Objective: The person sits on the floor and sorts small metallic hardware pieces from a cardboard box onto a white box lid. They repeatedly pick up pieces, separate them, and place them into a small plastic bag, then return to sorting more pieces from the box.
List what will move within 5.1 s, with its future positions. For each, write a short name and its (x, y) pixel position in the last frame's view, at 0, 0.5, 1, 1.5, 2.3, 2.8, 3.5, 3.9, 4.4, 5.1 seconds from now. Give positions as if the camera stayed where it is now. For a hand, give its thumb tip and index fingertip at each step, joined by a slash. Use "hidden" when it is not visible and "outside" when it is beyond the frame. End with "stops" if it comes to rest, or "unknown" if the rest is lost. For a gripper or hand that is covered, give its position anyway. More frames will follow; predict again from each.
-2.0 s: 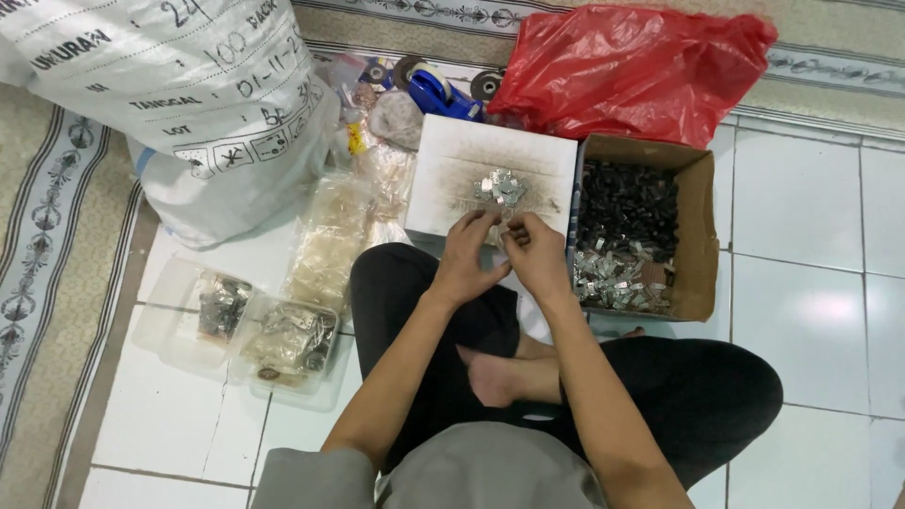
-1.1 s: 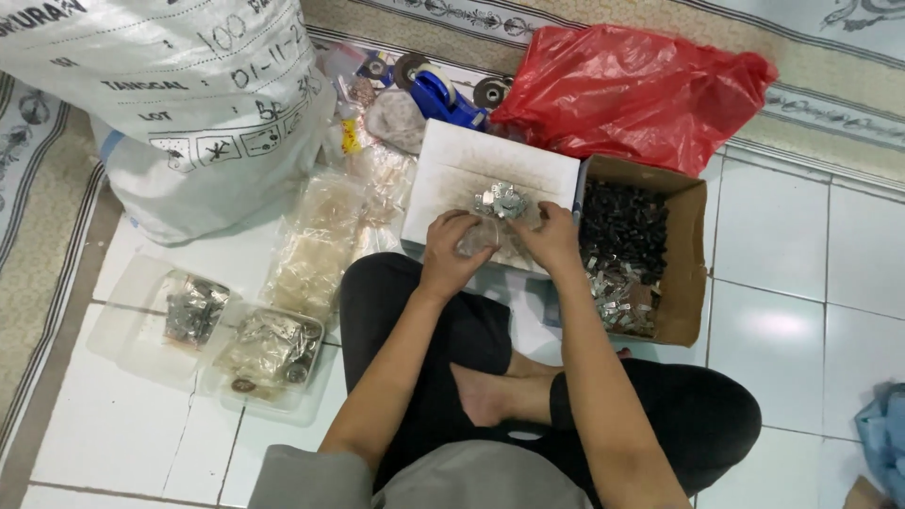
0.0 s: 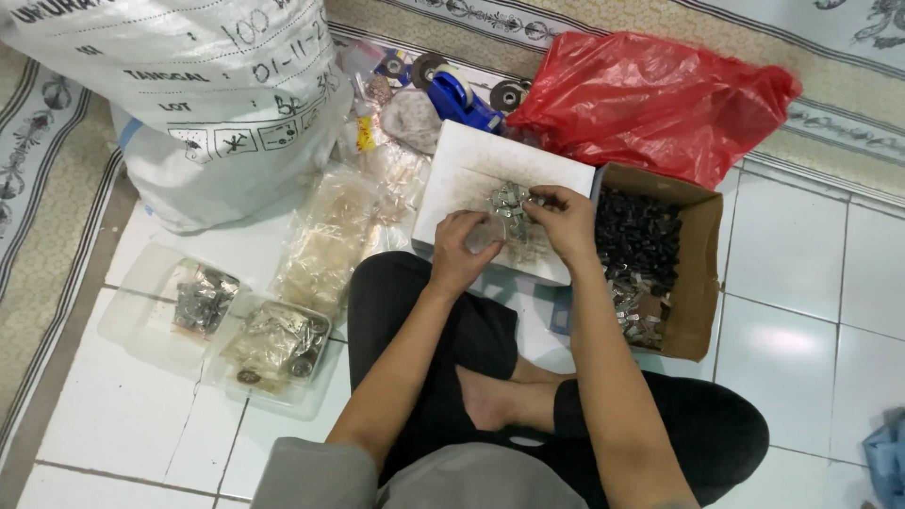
small clear plastic bag: (484, 233) (500, 220) (501, 218) (484, 204) (489, 205) (496, 210) (493, 212) (493, 210) (481, 202) (494, 207)
bunch of silver metal clips: (512, 206) (519, 205) (515, 203) (514, 204) (515, 205) (506, 206) (494, 211) (491, 211) (478, 206) (490, 211)
left hand: (501, 242)/(490, 217) (513, 230)/(506, 204) (515, 226)/(505, 201) (499, 211)/(484, 187) (503, 213)/(488, 190) (505, 219)/(493, 193) (504, 220)/(495, 193) (505, 218)/(493, 192) (495, 207)/(481, 184) (506, 216)/(492, 190)
right hand: (523, 206)/(532, 189) (518, 206)/(523, 189) (520, 206)/(520, 192) (503, 224)/(528, 184) (529, 194)/(524, 183) (516, 191)/(507, 183) (506, 207)/(497, 192) (513, 198)/(508, 190) (503, 214)/(497, 196) (525, 189)/(527, 175)

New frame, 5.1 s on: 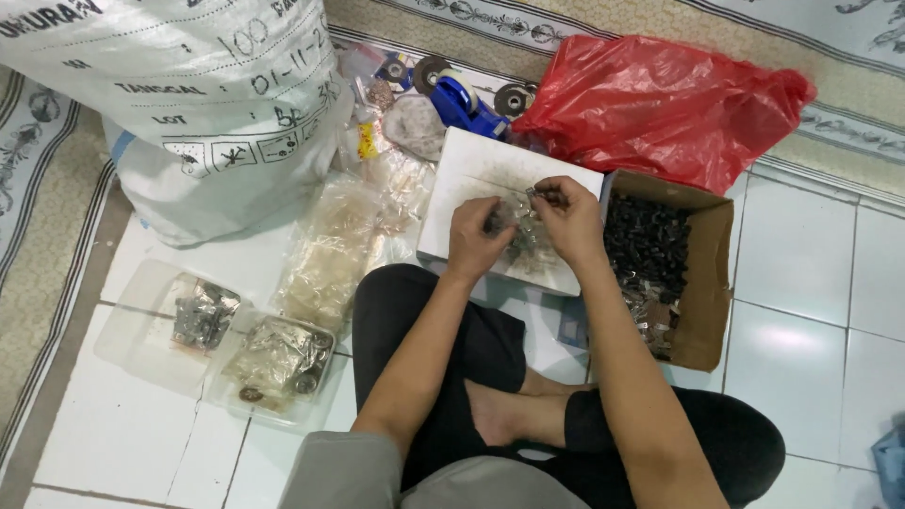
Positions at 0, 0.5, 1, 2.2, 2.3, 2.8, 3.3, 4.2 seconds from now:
small clear plastic bag: (502, 218) (501, 221) (475, 207) (498, 217) (499, 218) (500, 219) (500, 220) (491, 211)
bunch of silver metal clips: (498, 222) (497, 224) (471, 212) (494, 221) (495, 222) (495, 224) (496, 223) (487, 215)
left hand: (515, 227)/(500, 201) (514, 228)/(501, 201) (490, 211)/(473, 188) (515, 224)/(499, 199) (513, 225)/(498, 200) (511, 228)/(502, 202) (513, 228)/(502, 202) (509, 219)/(491, 195)
right hand: (535, 200)/(537, 186) (520, 213)/(511, 197) (503, 233)/(499, 201) (536, 215)/(535, 203) (537, 212)/(539, 198) (512, 208)/(509, 195) (513, 208)/(509, 192) (517, 222)/(512, 212)

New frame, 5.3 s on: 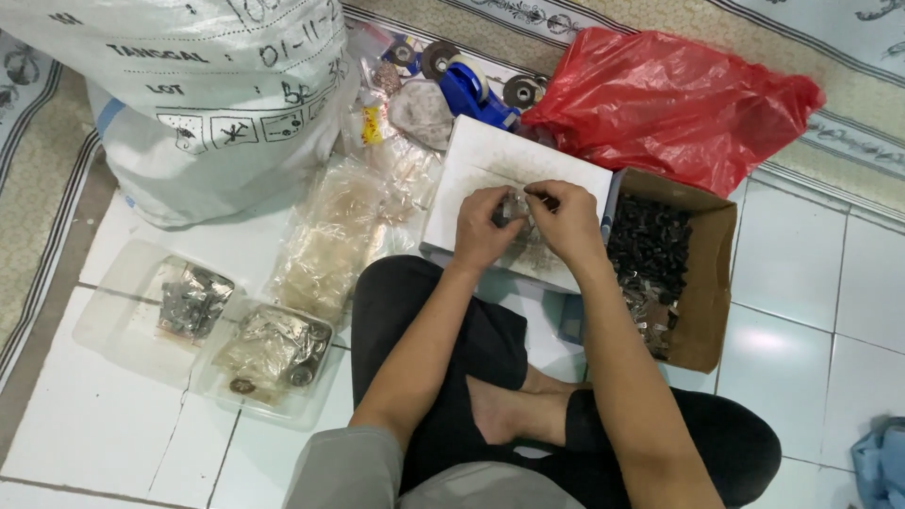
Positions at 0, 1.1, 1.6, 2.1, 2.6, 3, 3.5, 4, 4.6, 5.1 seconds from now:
small clear plastic bag: (509, 208) (508, 206) (497, 200) (496, 201) (509, 205) (497, 202) (488, 195) (486, 195) (471, 186) (502, 197)
bunch of silver metal clips: (505, 212) (503, 209) (494, 205) (494, 205) (505, 209) (495, 205) (485, 199) (483, 198) (469, 188) (496, 202)
left hand: (524, 220)/(513, 188) (523, 216)/(511, 187) (518, 208)/(503, 181) (516, 207)/(502, 181) (522, 217)/(511, 186) (516, 208)/(502, 180) (509, 199)/(492, 174) (508, 197)/(491, 173) (495, 184)/(477, 166) (515, 206)/(501, 178)
right hand: (530, 198)/(526, 188) (552, 195)/(548, 192) (547, 201)/(553, 190) (520, 211)/(513, 203) (534, 196)/(532, 182) (546, 206)/(546, 192) (525, 230)/(529, 220) (519, 227)/(515, 213) (508, 211)/(508, 203) (524, 198)/(527, 189)

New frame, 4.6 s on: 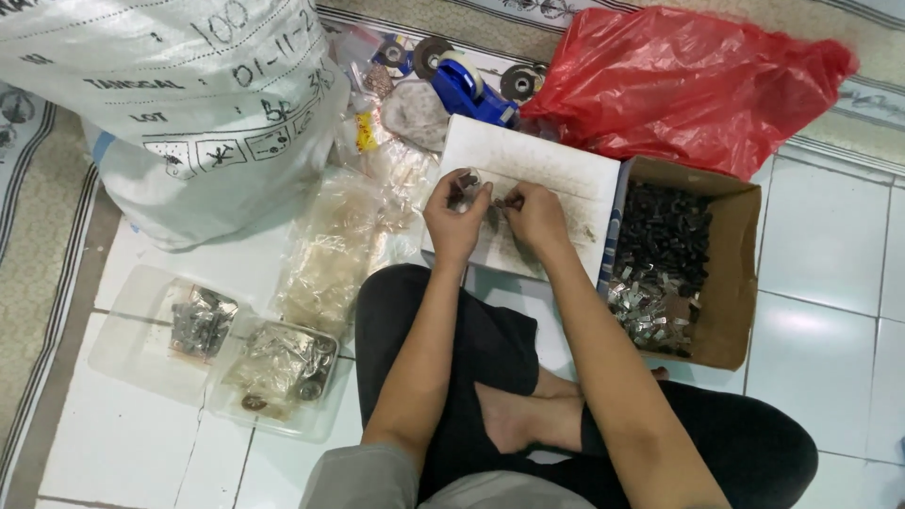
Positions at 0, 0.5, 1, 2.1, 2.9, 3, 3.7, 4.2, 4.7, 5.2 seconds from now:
small clear plastic bag: (464, 191) (497, 200) (502, 201) (548, 252) (570, 256) (571, 260) (549, 237) (553, 241) (555, 233) (548, 231)
bunch of silver metal clips: (462, 194) (491, 206) (494, 207) hidden hidden hidden hidden hidden hidden hidden
left hand: (489, 188)/(469, 170) (512, 209)/(495, 180) (514, 214)/(499, 184) (559, 248)/(559, 239) (585, 260)/(590, 256) (585, 261)/(592, 256) (539, 245)/(540, 236) (544, 250)/(552, 237) (563, 248)/(550, 236) (546, 275)/(554, 237)
right hand: (508, 212)/(507, 203) (519, 201)/(522, 191) (519, 203)/(524, 177) (569, 245)/(567, 236) (602, 258)/(599, 253) (604, 260)/(603, 255) (552, 264)/(556, 266) (579, 255)/(581, 259) (588, 240)/(591, 235) (548, 280)/(564, 239)

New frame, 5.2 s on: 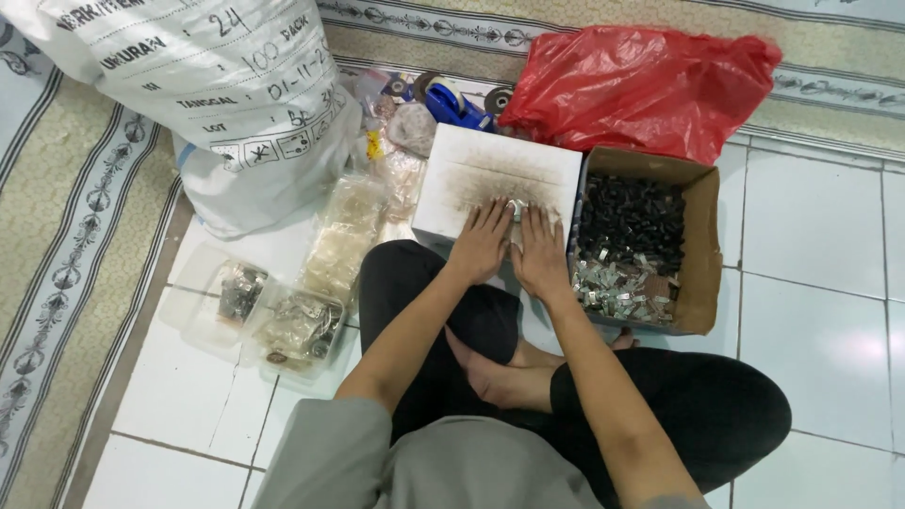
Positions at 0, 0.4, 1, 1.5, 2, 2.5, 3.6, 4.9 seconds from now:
small clear plastic bag: (518, 211) (522, 212) (496, 226) (286, 270) (233, 287) stops
left hand: (508, 239)/(513, 207) (508, 218)/(510, 193) (482, 228)/(474, 214) (256, 284)/(245, 276) (327, 265)/(315, 250) (595, 255)/(598, 247) (619, 232)/(623, 229) (602, 225)/(606, 221)
right hand: (512, 245)/(523, 209) (517, 239)/(537, 205) (494, 223)/(503, 216) (299, 277)/(301, 260) (445, 257)/(441, 245) (636, 270)/(641, 259) (583, 266)/(588, 257) (599, 258)/(596, 252)

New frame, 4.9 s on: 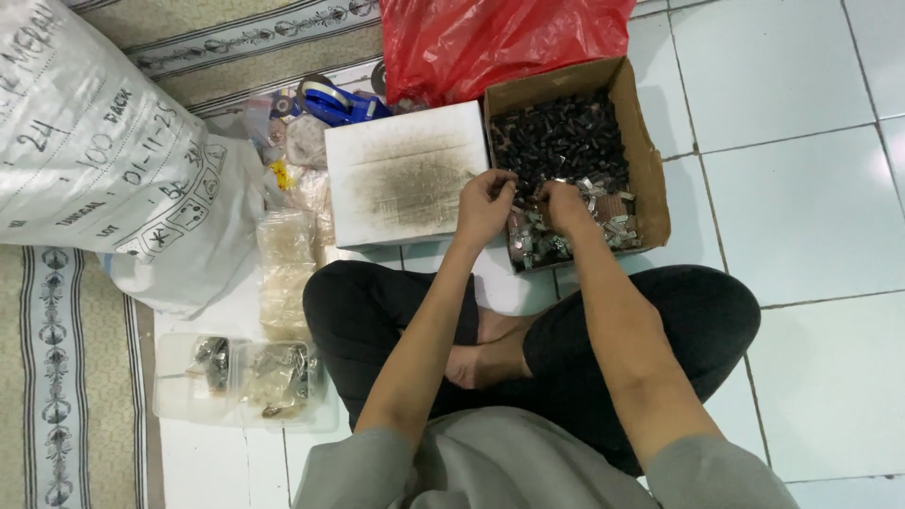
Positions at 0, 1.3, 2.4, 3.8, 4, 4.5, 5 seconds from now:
few small silver metal clips: (506, 184) (424, 178) stops
left hand: (510, 183)/(516, 175) (434, 180)/(436, 169) (461, 213)/(460, 200) (549, 183)/(551, 194) (548, 188)/(551, 200) (556, 203)/(559, 211) (563, 205)/(561, 203)
right hand: (541, 207)/(536, 201) (553, 232)/(546, 215) (540, 217)/(538, 201) (579, 223)/(592, 214) (572, 236)/(575, 234) (566, 208)/(566, 202) (564, 199)/(564, 195)

